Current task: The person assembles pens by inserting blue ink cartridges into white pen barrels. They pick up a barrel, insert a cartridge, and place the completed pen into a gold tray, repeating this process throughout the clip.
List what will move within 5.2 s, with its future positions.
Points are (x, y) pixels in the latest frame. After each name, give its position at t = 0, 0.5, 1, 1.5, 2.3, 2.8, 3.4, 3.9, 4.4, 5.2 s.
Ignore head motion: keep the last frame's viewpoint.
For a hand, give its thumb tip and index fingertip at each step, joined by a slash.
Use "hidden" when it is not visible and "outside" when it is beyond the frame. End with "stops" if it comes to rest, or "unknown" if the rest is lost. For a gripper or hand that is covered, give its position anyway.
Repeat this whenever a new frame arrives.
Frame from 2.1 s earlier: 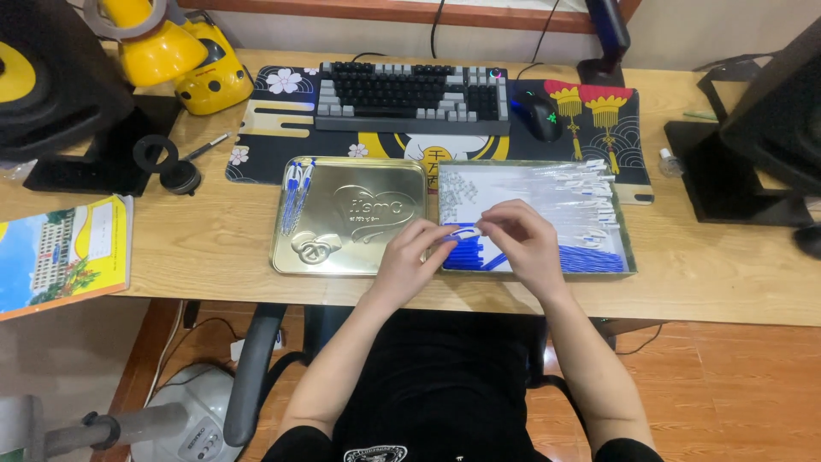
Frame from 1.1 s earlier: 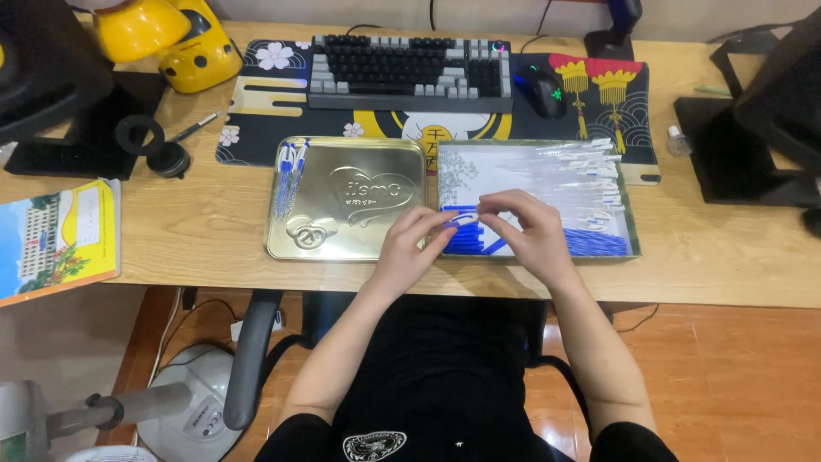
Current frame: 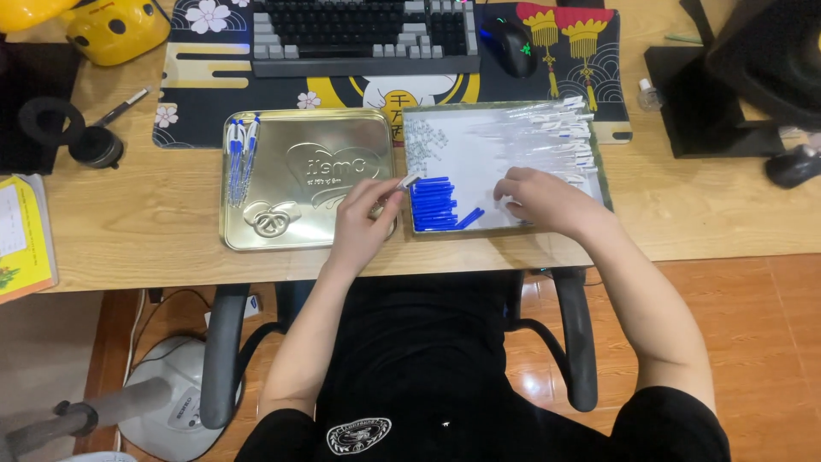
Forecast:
white and clear pen barrel: (398, 187) (397, 185) (395, 187) (395, 189) (394, 191) (391, 188) (390, 187) (421, 196) (402, 196) (399, 197)
thin blue ink cartridge: hidden hidden hidden hidden hidden (548, 170) (527, 147) (494, 168) hidden hidden
short blue pen plunger: (470, 219) (470, 219) (470, 219) (470, 219) (470, 219) (470, 219) (470, 219) (470, 219) (466, 220) (474, 190)
left hand: (402, 196)/(405, 182) (399, 196)/(401, 182) (396, 197)/(400, 184) (397, 200)/(399, 187) (395, 200)/(398, 189) (389, 200)/(393, 181) (392, 194)/(389, 176) (422, 202)/(421, 188) (410, 199)/(408, 185) (409, 202)/(406, 186)
right hand: (513, 209)/(504, 200) (483, 187)/(479, 182) (489, 214)/(488, 201) (449, 161)/(455, 156) (557, 208)/(556, 203) (550, 177)/(548, 180) (504, 149)/(499, 142) (468, 177)/(459, 173) (475, 225)/(471, 216) (478, 199)/(469, 191)

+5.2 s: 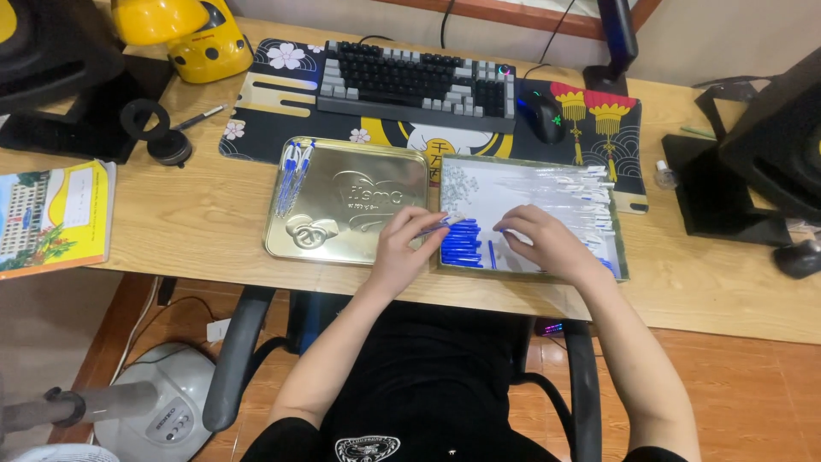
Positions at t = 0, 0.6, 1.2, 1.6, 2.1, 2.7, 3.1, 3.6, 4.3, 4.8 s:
white and clear pen barrel: (439, 225) (453, 228) (455, 230) (457, 232) (453, 240) (471, 249) (450, 230) (446, 229) (451, 222) (449, 221)
short blue pen plunger: (503, 231) (496, 231) (489, 233) (482, 235) hidden hidden hidden hidden hidden hidden
left hand: (446, 231)/(447, 216) (450, 235)/(451, 223) (449, 235)/(451, 226) (449, 235)/(451, 230) (453, 243)/(457, 230) (469, 253)/(472, 238) (441, 236)/(441, 223) (443, 234)/(441, 221) (441, 230)/(434, 207) (439, 228)/(435, 218)
right hand: (506, 239)/(498, 231) (492, 239)/(487, 228) (492, 237)/(486, 231) (487, 241)/(479, 233) (517, 223)/(526, 179) (515, 246)/(525, 185) (486, 231)/(482, 225) (483, 235)/(476, 222) stops

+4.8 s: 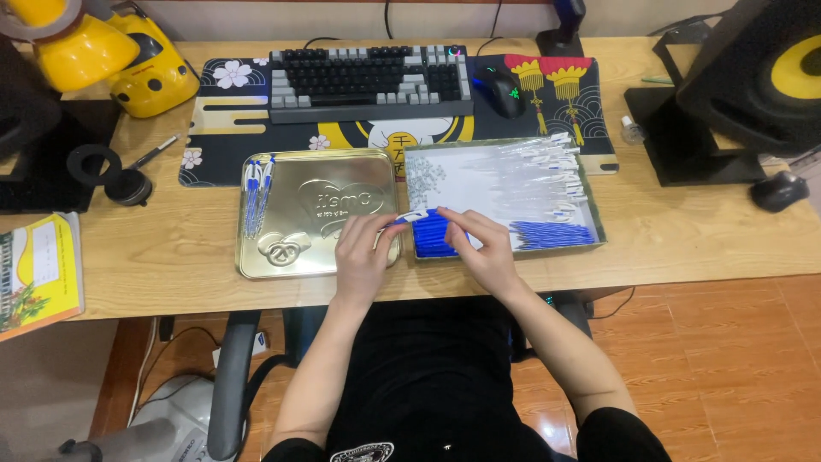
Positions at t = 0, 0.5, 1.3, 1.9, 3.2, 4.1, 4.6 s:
white and clear pen barrel: (403, 219) (399, 219) (396, 205) (326, 202) (264, 191) stops
left hand: (403, 225)/(396, 216) (403, 224)/(396, 215) (402, 211)/(395, 203) (339, 202)/(329, 205) (394, 163)/(402, 156) (371, 137)/(378, 140) (379, 141)/(384, 145)
right hand: (451, 227)/(437, 211) (467, 217)/(451, 209) (508, 198)/(486, 248) (504, 190)/(488, 241) (472, 168)/(467, 156) (413, 170)/(404, 151) (438, 171)/(430, 161)

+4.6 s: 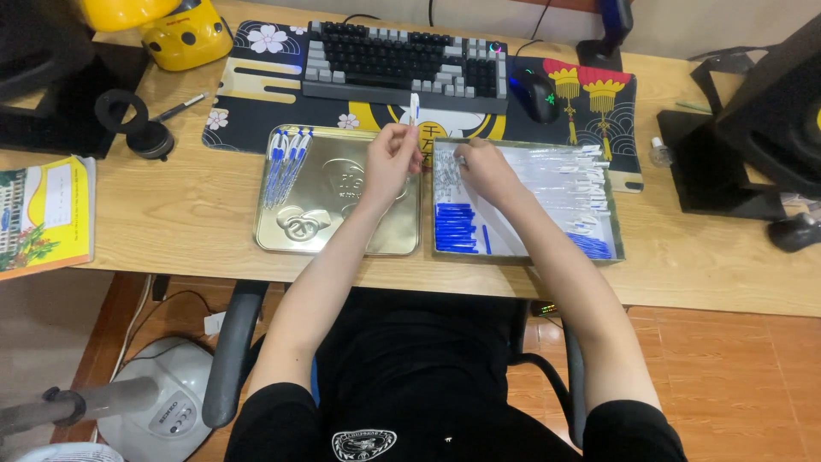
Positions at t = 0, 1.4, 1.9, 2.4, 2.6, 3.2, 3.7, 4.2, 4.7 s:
white and clear pen barrel: (414, 124) (424, 132) (442, 150) (442, 149) (442, 151) (435, 144) (434, 139) (437, 147) (440, 149)
thin blue ink cartridge: hidden hidden hidden hidden hidden hidden (571, 187) (540, 138) (501, 133)
left hand: (415, 129)/(419, 134) (425, 139)/(427, 143) (443, 161)/(435, 153) (443, 162)/(433, 154) (445, 165)/(434, 155) (439, 156)/(426, 151) (431, 151)/(429, 134) (437, 159)/(438, 146) (439, 162)/(440, 149)
right hand: (463, 168)/(457, 156) (463, 168)/(456, 156) (474, 125)/(476, 107) (474, 130)/(475, 113) (464, 139)/(465, 120) (570, 253)/(569, 251) (568, 192)/(571, 162) (526, 140)/(518, 135) (487, 138)/(483, 132)

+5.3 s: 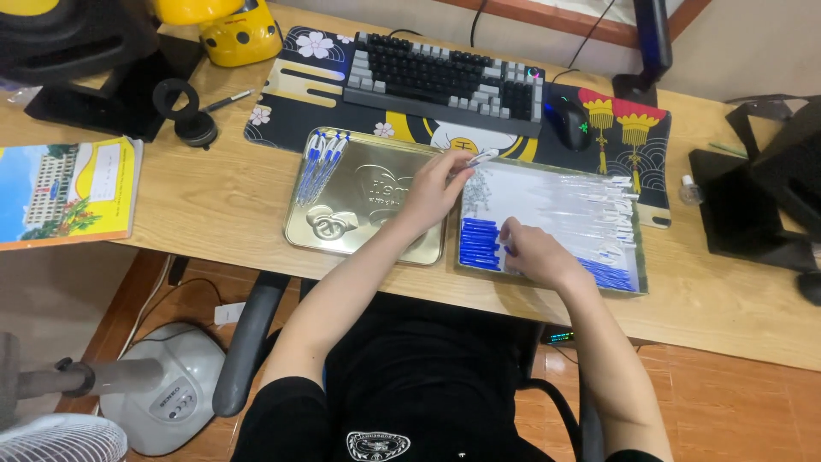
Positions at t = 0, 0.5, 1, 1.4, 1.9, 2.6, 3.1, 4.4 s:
white and clear pen barrel: (471, 163) (478, 181) (490, 181) (492, 188) (475, 190) (481, 202) (477, 201) (501, 218)
short blue pen plunger: (507, 250) (543, 236) (571, 212) (616, 202) (596, 199) (522, 211) (510, 214) hidden
left hand: (474, 175)/(476, 161) (476, 193)/(480, 182) (476, 190)/(473, 178) (482, 197)/(472, 190) (484, 200)/(452, 200) (494, 217)/(457, 213) (494, 215)/(460, 206) (491, 227)/(476, 217)
right hand: (507, 263)/(502, 241) (543, 242)/(541, 228) (579, 212)/(583, 202) (610, 206)/(632, 180) (590, 208)/(663, 160) (517, 215)/(526, 202) (510, 218)/(512, 212) (583, 223)/(585, 176)

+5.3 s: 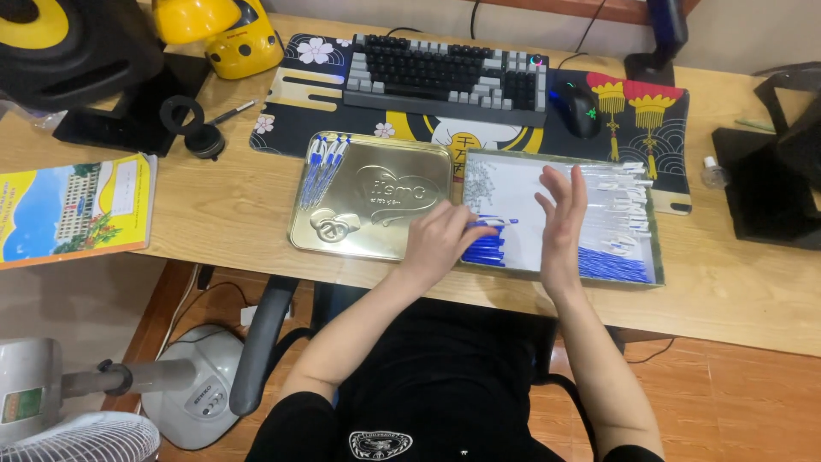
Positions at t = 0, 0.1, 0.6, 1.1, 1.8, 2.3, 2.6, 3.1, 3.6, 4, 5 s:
white and clear pen barrel: (484, 223) (465, 204) (347, 164) (342, 166) (334, 169) stops
white and clear pen barrel: hidden hidden hidden hidden hidden (539, 194) (448, 143) (437, 153) (460, 188) (480, 232) (471, 233)
left hand: (491, 231)/(471, 222) (476, 214)/(456, 209) (358, 167)/(339, 153) (348, 158)/(334, 156) (391, 162)/(379, 166) (461, 184)/(457, 211) (458, 152)/(472, 161) (445, 163)/(448, 163) (460, 191)/(466, 189) (485, 235)/(488, 230) (475, 237)/(479, 238)
right hand: (572, 230)/(577, 166) (577, 219)/(585, 164) (568, 189)/(578, 159) (522, 200)/(520, 189) (550, 203)/(552, 200) (524, 194)/(516, 189) (490, 194)/(474, 171) (497, 173)/(492, 168) (514, 174)/(507, 158) (502, 218)/(506, 206) (559, 253)/(558, 251)

